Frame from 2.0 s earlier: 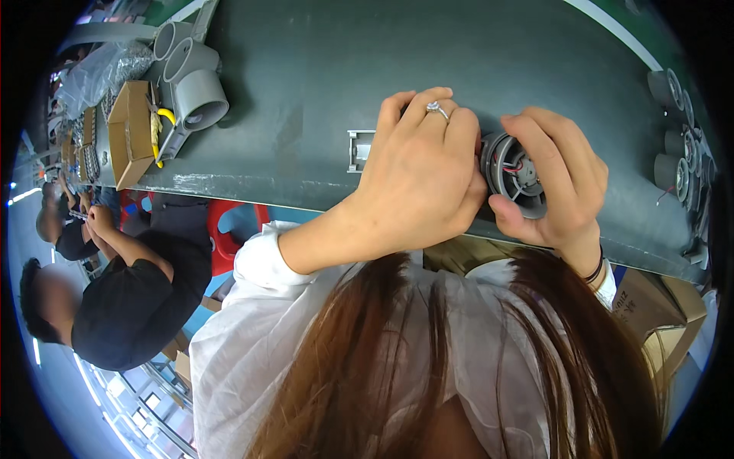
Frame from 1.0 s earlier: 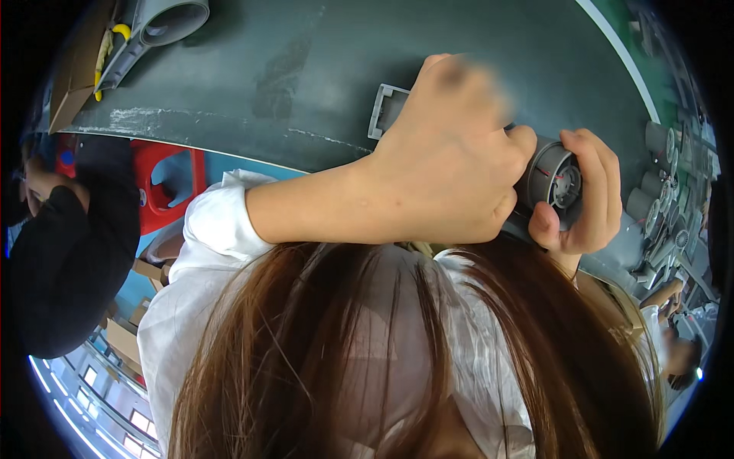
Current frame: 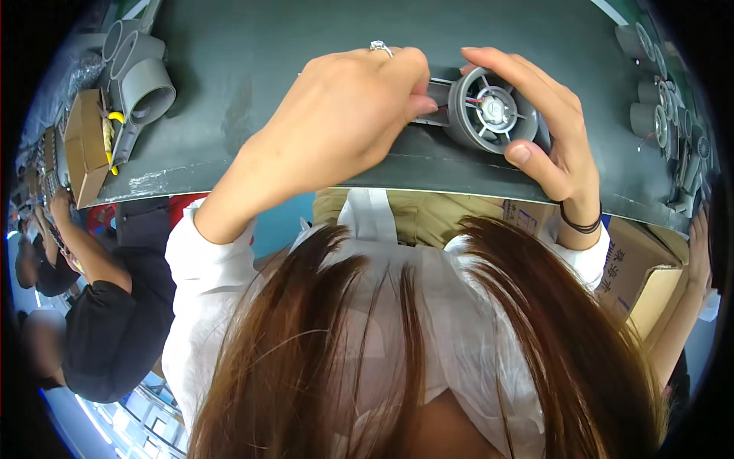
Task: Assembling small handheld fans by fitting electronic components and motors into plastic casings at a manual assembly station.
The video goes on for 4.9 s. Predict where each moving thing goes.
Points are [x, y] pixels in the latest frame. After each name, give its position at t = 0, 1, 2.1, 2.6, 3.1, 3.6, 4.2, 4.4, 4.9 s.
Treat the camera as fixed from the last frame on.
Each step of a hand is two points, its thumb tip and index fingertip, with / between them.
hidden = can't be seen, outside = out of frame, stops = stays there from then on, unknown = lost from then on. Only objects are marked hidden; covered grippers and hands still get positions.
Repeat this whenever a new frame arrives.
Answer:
gray handheld fan casing: [452, 110] [478, 137] [453, 137] [453, 158] [436, 165] [446, 154] [443, 158] [448, 166] [431, 139]
gray fan motor with red wire: [493, 110] [524, 111] [504, 142] [505, 173] [485, 178] [504, 163] [497, 159] [501, 174] [481, 143]
left hand: [424, 104]/[405, 90] [463, 57]/[430, 87] [419, 124]/[408, 103] [426, 142]/[421, 133] [402, 144]/[386, 148] [435, 130]/[417, 129] [418, 141]/[408, 135] [418, 143]/[401, 140] [386, 107]/[373, 114]
right hand: [510, 158]/[475, 55] [501, 207]/[538, 74] [517, 138]/[549, 130] [545, 151]/[572, 171] [526, 158]/[551, 172] [520, 150]/[533, 172] [519, 146]/[530, 155] [518, 152]/[532, 157] [516, 131]/[525, 128]

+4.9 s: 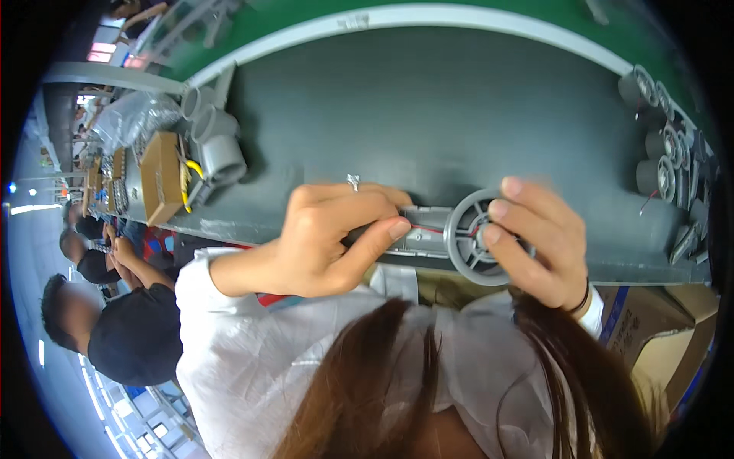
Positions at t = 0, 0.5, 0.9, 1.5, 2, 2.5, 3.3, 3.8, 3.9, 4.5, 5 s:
gray handheld fan casing: [445, 232] outside outside [204, 2] stops
gray fan motor with red wire: [482, 236] outside outside outside outside outside outside hidden hidden hidden hidden
gray handheld fan casing: [196, 103] [196, 103] [196, 103] [196, 103] [203, 104] [174, 117] [356, 68] [349, 83] [349, 79] [416, 125] [456, 166]
gray fan motor with red wire: [655, 178] [655, 178] [655, 178] [655, 178] [655, 178] [655, 178] [664, 195] [663, 187] [664, 188] [594, 217] [538, 232]
left hand: [391, 223]/[385, 225] outside outside [201, 119]/[189, 103] [209, 112]/[210, 103] [168, 105]/[217, 76] [308, 37]/[437, 46] [303, 51]/[436, 73] [303, 51]/[433, 71] [425, 160]/[424, 89] [425, 177]/[440, 142]
right hand: [489, 235]/[485, 238] [495, 195]/[497, 164] [500, 176]/[503, 144] [576, 174]/[579, 146] [634, 189]/[642, 164] [650, 186]/[660, 164] [656, 195]/[672, 174] [657, 178]/[673, 170] [657, 178]/[673, 169] [593, 232]/[602, 213] [580, 263]/[558, 207]

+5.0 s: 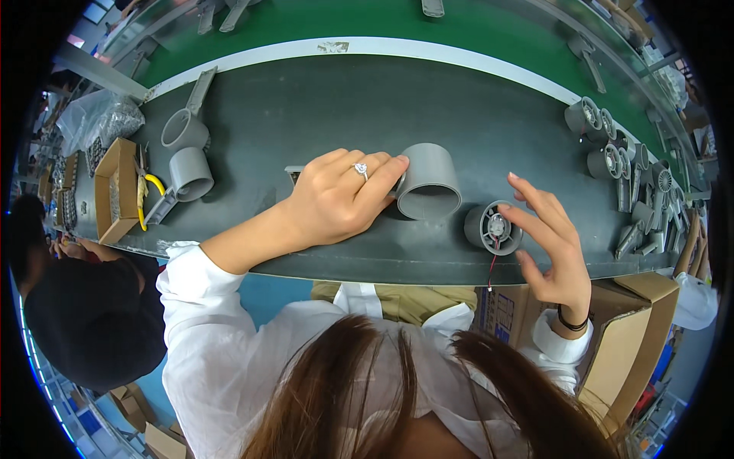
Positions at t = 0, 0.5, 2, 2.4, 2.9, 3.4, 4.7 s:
gray handheld fan casing: [413, 181] [413, 196] [416, 208] [436, 196] [422, 192] [422, 192] [424, 213]
gray fan motor with red wire: [493, 227] [486, 232] [455, 191] [467, 213] [484, 232] [488, 233] [434, 216]
left hand: [382, 193]/[401, 160] [379, 195]/[402, 172] [402, 236]/[391, 194] [424, 240]/[422, 218] [407, 240]/[409, 241] [399, 240]/[399, 248] [376, 236]/[387, 195]
right hand: [526, 258]/[503, 212] [508, 256]/[502, 207] [496, 210]/[478, 177] [477, 225]/[493, 170] [442, 261]/[469, 204] [430, 281]/[469, 234] [456, 241]/[469, 212]

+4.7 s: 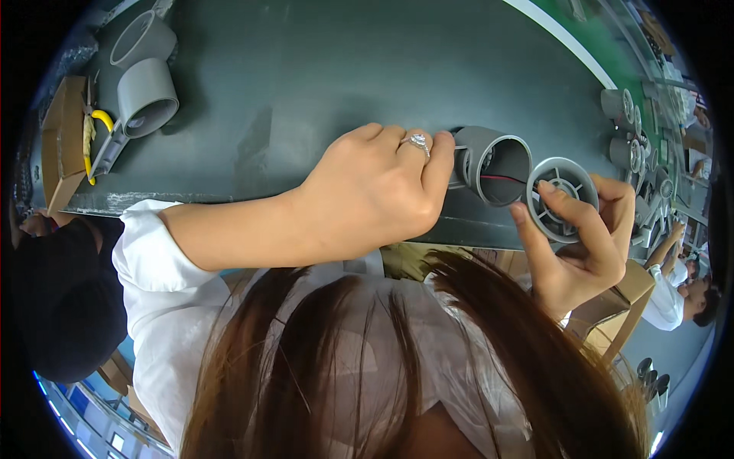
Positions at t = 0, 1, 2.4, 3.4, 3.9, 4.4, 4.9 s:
gray handheld fan casing: [473, 165] [488, 200] [499, 150] [481, 115] [478, 128] [474, 125] [473, 123]
gray fan motor with red wire: [561, 200] [571, 189] [554, 145] [533, 84] [530, 97] [523, 113] [525, 122]
left hand: [407, 183]/[437, 136] [444, 219]/[448, 180] [475, 148]/[478, 137] [480, 106]/[468, 95] [469, 122]/[454, 111] [460, 123]/[458, 110] [461, 130]/[448, 116]
right hand: [518, 210]/[549, 185] [533, 207]/[558, 176] [526, 172]/[548, 138] [514, 116]/[542, 95] [510, 128]/[535, 102] [503, 140]/[530, 120] [553, 149]/[546, 101]

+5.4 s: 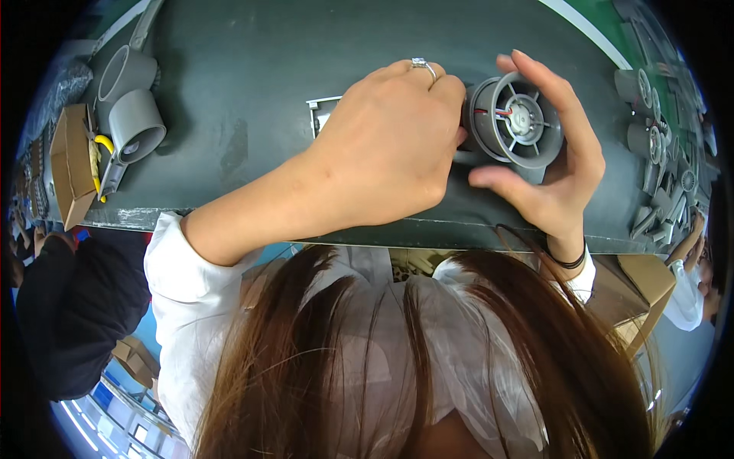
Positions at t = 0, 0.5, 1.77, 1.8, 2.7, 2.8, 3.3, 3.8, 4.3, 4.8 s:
gray handheld fan casing: [470, 124] [480, 134] [459, 148] [457, 148] [468, 174] [471, 172] [485, 90] hidden hidden hidden
gray fan motor with red wire: [517, 119] [528, 138] [497, 148] [495, 148] [505, 204] [508, 206] [544, 74] hidden hidden hidden
left hand: [447, 133]/[441, 116] [434, 139]/[448, 129] [368, 185]/[399, 176] [367, 186]/[397, 177] [372, 216]/[395, 205] [376, 212]/[396, 202] [394, 120]/[391, 116] outside [148, 7]/[148, 7] [166, 38]/[167, 7]
right hand: [472, 164]/[519, 54] [494, 153]/[519, 81] [457, 167]/[473, 100] [455, 167]/[473, 101] [462, 206]/[536, 143] [464, 208]/[555, 155] [496, 152]/[580, 117] [497, 139]/[543, 100] [514, 144]/[555, 103] [518, 139]/[553, 99]

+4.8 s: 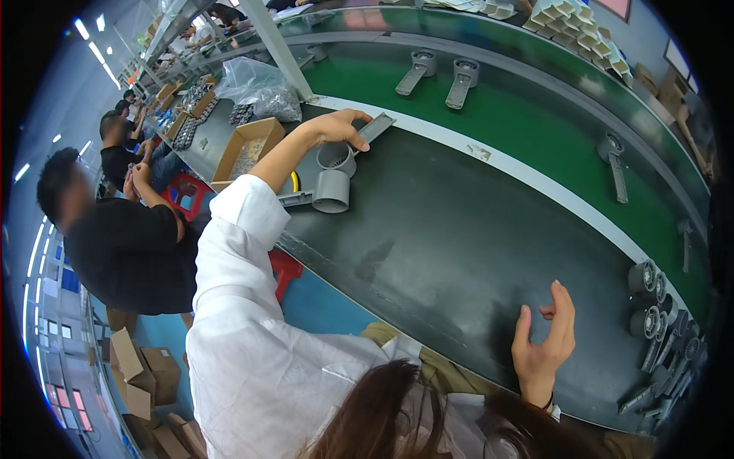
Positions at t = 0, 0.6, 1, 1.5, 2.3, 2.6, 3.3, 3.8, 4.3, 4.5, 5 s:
gray handheld fan casing: [346, 150] [471, 260] [509, 287] [529, 317] [516, 226] [508, 200] [515, 270] [498, 284] [509, 283] [505, 280] [500, 283]
gray fan motor with red wire: [645, 322] [645, 322] [645, 322] [645, 322] [645, 322] [645, 322] [647, 324] [643, 320] [583, 329] [567, 327] [569, 314]
left hand: [367, 150]/[372, 124] [484, 242]/[473, 250] [525, 297]/[511, 302] [462, 297]/[494, 260] [479, 200]/[512, 232] [471, 176]/[508, 202] [473, 283]/[495, 252] [459, 292]/[483, 267] [469, 293]/[493, 267] stops
right hand: [531, 309]/[556, 286] [525, 319]/[549, 289] [533, 309]/[559, 247] [559, 294]/[541, 278] [409, 338]/[446, 295] [326, 361]/[317, 331] [644, 331]/[667, 322] [631, 317]/[655, 307] [566, 332]/[602, 310] [554, 346]/[590, 308] [569, 341]/[576, 301]

